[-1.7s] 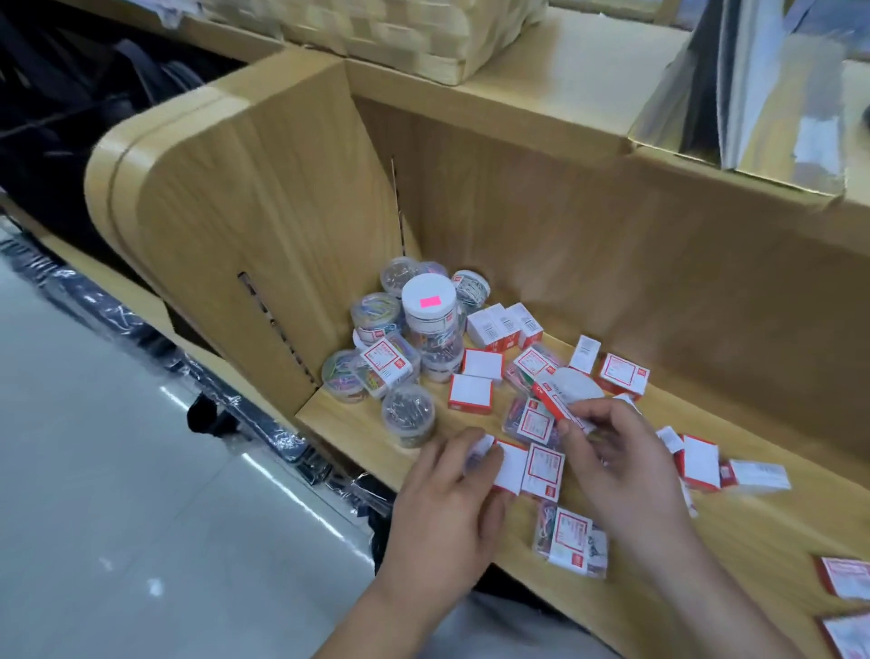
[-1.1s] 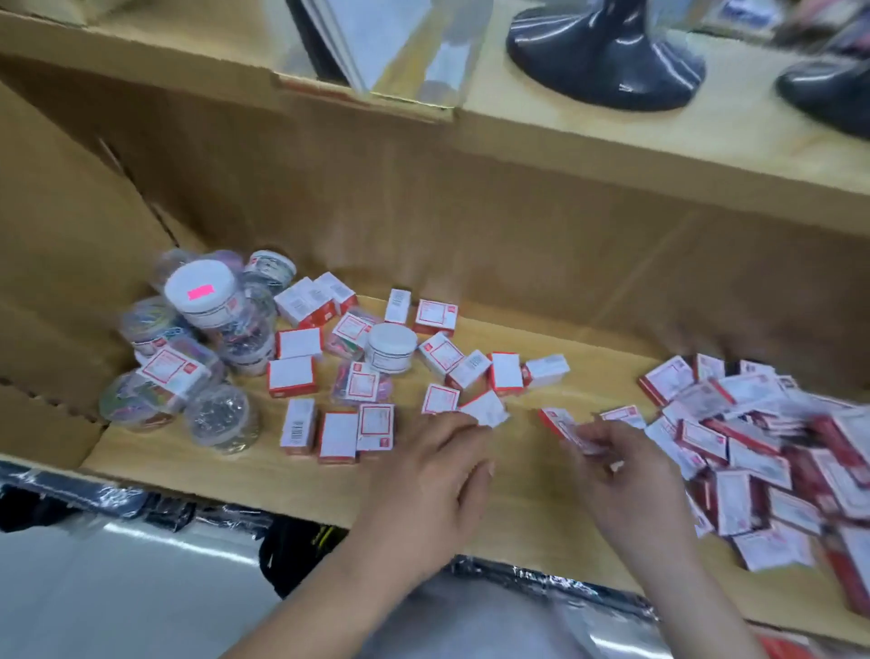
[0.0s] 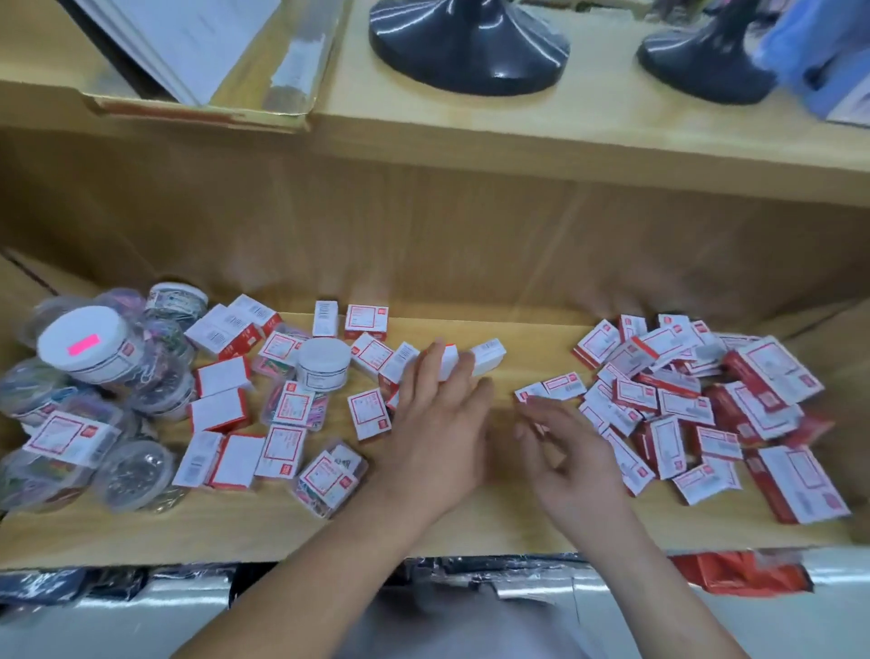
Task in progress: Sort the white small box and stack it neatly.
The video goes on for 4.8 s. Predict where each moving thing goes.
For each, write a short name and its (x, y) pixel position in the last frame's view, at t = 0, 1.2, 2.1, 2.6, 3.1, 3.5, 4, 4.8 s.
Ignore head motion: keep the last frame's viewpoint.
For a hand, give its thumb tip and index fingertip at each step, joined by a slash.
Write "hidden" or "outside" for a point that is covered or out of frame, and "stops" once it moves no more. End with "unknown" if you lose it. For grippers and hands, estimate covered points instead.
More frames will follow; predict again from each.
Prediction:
large red-and-white staple box: (775, 371) (867, 378) (841, 429) (820, 449) (766, 455) (788, 457) (806, 451) (806, 441)
medium red-and-white staple box: hidden (777, 356) (777, 356) (777, 356) (777, 356) (762, 353) (745, 380) (812, 383)
large red-and-white staple box: (799, 484) (832, 474) (785, 467) (769, 469) (730, 466) (737, 487) stops
large red-and-white staple box: hidden hidden (685, 371) (669, 382) (630, 382) stops
small flat red-and-white box: (534, 398) (519, 434) stops
left hand: (473, 431)/(485, 387) (779, 447)/(779, 381) (713, 453)/(718, 399) (732, 491)/(684, 429) (661, 496)/(645, 429) (704, 470)/(670, 422) (715, 473)/(684, 410) (726, 473)/(678, 406)
right hand: (520, 434)/(512, 415) (782, 473)/(822, 426) (766, 451)/(778, 406) (750, 482)/(764, 411) (714, 494)/(734, 420) (754, 369)/(750, 353) (758, 413)/(736, 368) (803, 397)/(820, 359)

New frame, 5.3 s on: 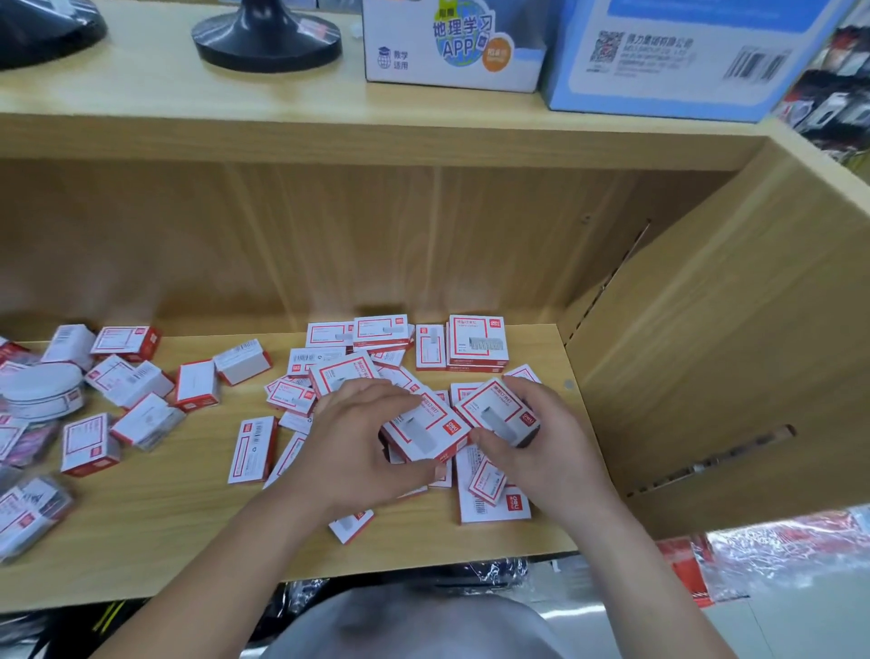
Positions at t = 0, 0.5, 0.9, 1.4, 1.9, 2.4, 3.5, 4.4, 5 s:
large red-and-white staple box: (427, 427) (397, 384) (252, 399) (347, 365) (555, 407) (530, 395) (565, 371) (567, 385) (571, 389)
medium red-and-white staple box: (498, 413) (496, 385) (362, 338) (322, 334) stops
medium red-and-white staple box: (477, 338) (477, 338) (477, 338) (477, 338) (477, 338) (477, 338) (478, 337) (450, 343) (431, 348)
left hand: (444, 472)/(424, 403) (408, 423)/(395, 364) (280, 431)/(245, 368) (356, 413)/(339, 333) (513, 511)/(521, 422) (466, 468)/(459, 416) (476, 380)/(484, 350) (496, 408)/(497, 377) (498, 438)/(511, 375)
right hand: (477, 431)/(500, 380) (482, 411)/(499, 384) (346, 367)/(367, 338) (350, 359)/(350, 341) (558, 403)/(569, 372) (535, 394)/(544, 364) (571, 373)/(582, 343) (575, 386)/(583, 365) (585, 393)/(606, 368)

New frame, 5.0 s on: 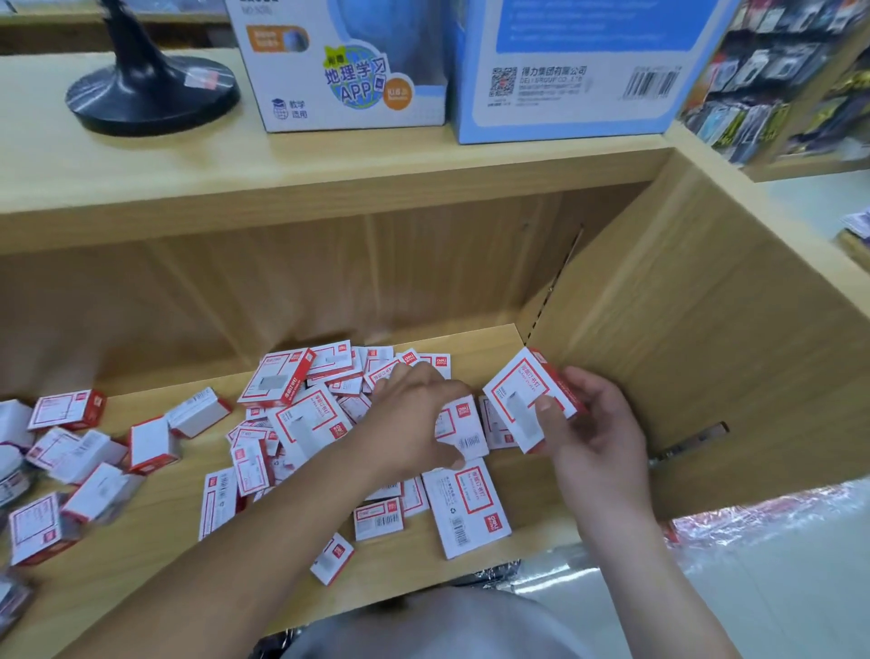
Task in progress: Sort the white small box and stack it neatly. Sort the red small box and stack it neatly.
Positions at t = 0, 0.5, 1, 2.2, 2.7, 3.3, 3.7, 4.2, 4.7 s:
large red-and-white staple box: (530, 397) (510, 414) (513, 428) (485, 314) stops
large red-and-white staple box: (462, 428) (454, 483) (445, 488) (490, 335) stops
large red-and-white staple box: (466, 507) (466, 507) (466, 507) (466, 507) (466, 507) (466, 507) (472, 505) (445, 474) (436, 431)
small flat red-and-white box: (496, 423) (496, 423) (496, 423) (496, 423) (496, 423) (496, 423) (496, 417) (463, 425) (458, 436)
left hand: (468, 453)/(474, 387) (454, 523)/(469, 491) (454, 506)/(435, 424) (468, 349)/(466, 317) (470, 344)/(454, 342) (469, 342)/(449, 343) (467, 491)/(455, 455) (429, 488)/(424, 432) (396, 464)/(425, 443)
right hand: (542, 401)/(560, 373) (516, 419)/(528, 392) (523, 435)/(532, 408) (503, 368)/(509, 339) (489, 373)/(511, 331) (492, 381)/(506, 347) (497, 447)/(498, 408) (482, 460)/(465, 431) (465, 420)/(453, 410)

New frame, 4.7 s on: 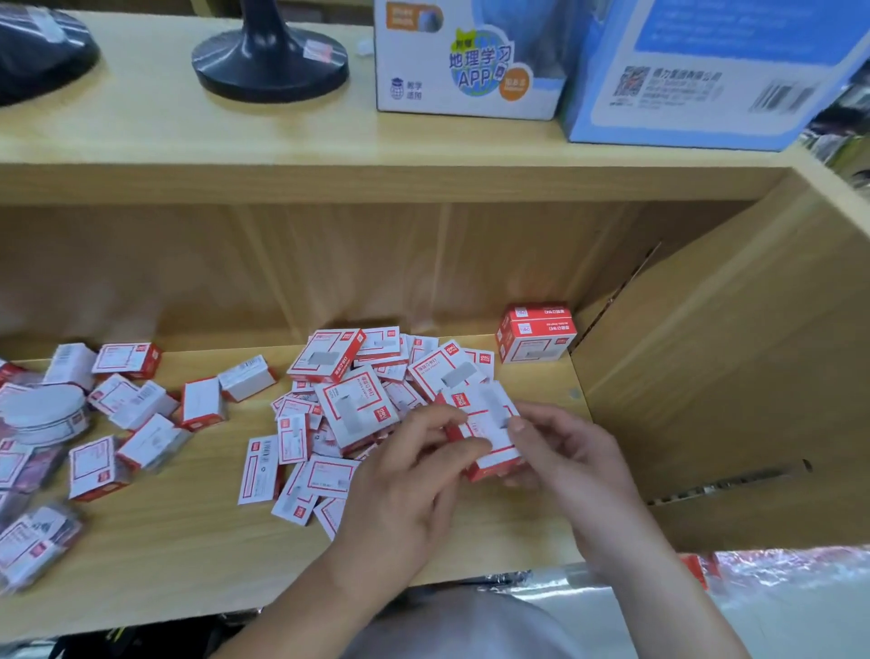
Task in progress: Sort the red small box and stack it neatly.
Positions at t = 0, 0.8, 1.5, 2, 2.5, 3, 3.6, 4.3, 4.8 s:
large red-and-white staple box: (483, 428) (545, 369) (547, 355) stops
medium red-and-white staple box: (446, 371) (446, 371) hidden hidden (446, 375) (462, 395) (484, 389) (511, 395) (505, 400)
medium red-and-white staple box: (480, 364) (480, 364) (480, 364) (480, 364) (480, 364) (480, 364) (472, 366) (461, 369) (495, 376)
small flat red-and-white box: (497, 434) (485, 447) stops
left hand: (442, 455)/(475, 438) (529, 377)/(534, 344) (511, 365)/(501, 357) (495, 379)/(476, 361) (431, 411)/(419, 389) (452, 427)/(443, 360) (465, 417)/(475, 352) (449, 373)/(451, 359) (472, 398)/(494, 378)
right hand: (517, 420)/(504, 410) (553, 418)/(561, 391) (534, 412)/(546, 374) (535, 414)/(545, 388) (461, 405)/(470, 362) (497, 411)/(491, 386) (509, 405)/(506, 374) (528, 405)/(518, 390) (524, 404)/(513, 387)

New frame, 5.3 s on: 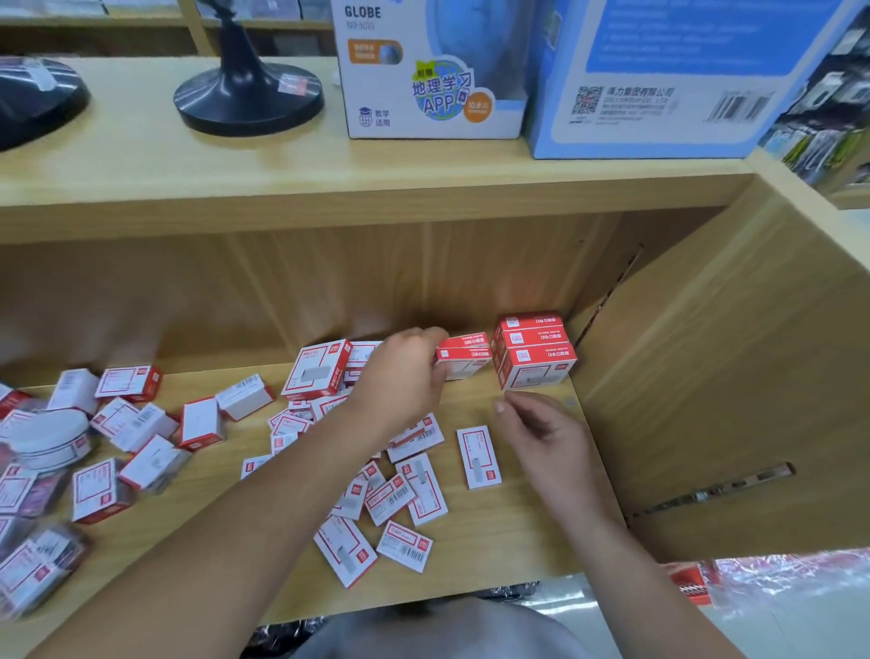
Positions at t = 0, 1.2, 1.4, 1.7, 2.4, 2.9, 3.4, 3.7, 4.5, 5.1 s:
medium red-and-white staple box: (317, 370) (317, 370) (317, 370) (317, 370) (317, 370) (317, 370) (317, 374) (324, 377) (455, 386) (467, 369)
medium red-and-white staple box: (464, 361) (476, 347) stops
medium red-and-white staple box: (464, 342) (477, 328) stops
large red-and-white staple box: (343, 414) (343, 414) (343, 414) (343, 414) (343, 414) (336, 425) (371, 417) (454, 407) (544, 396) (544, 384)
small flat red-and-white box: (254, 480) (254, 480) (254, 480) (236, 478) (199, 473) (199, 467) (200, 461) stops
left hand: (445, 359)/(446, 335) (449, 353)/(447, 337) (455, 352)/(450, 324) (344, 435)/(340, 414) (315, 538)/(298, 489) (250, 454)/(259, 436) (319, 385)/(288, 355) (322, 372)/(308, 352) (446, 391)/(438, 385) (456, 370)/(446, 358)
right hand: (500, 408)/(500, 395) (499, 409)/(499, 395) (498, 412)/(498, 402) (483, 453)/(499, 414) (353, 532)/(389, 440) (318, 450)/(382, 388) (333, 446)/(375, 397) (431, 429)/(456, 385) (535, 428)/(562, 409) (528, 413)/(570, 368)

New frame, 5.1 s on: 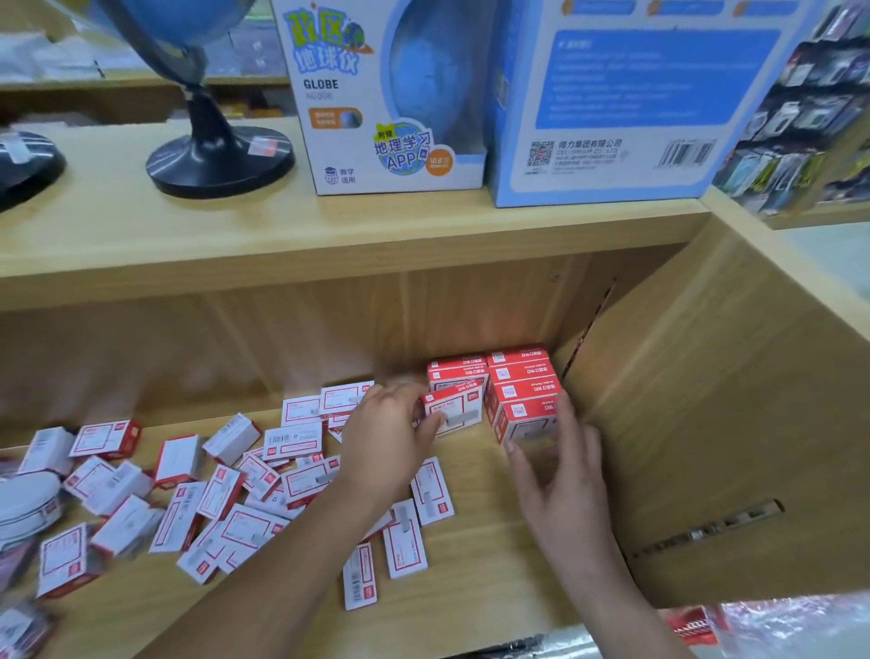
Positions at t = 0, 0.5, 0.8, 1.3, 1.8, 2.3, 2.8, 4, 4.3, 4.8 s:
left hand: (442, 408)/(432, 397) (440, 400)/(433, 365) (441, 397)/(433, 366) (422, 401)/(413, 381) (315, 511)/(307, 485) (298, 573)/(299, 522) (340, 452)/(341, 406) outside/(26, 604) outside outside
right hand: (516, 450)/(556, 402) (511, 430)/(516, 403) (508, 432)/(515, 398) (468, 412)/(476, 375) (381, 475)/(390, 435) (323, 543)/(351, 489) (349, 455)/(386, 407) (138, 542)/(165, 485) (37, 571)/(53, 523) (34, 570)/(44, 537)

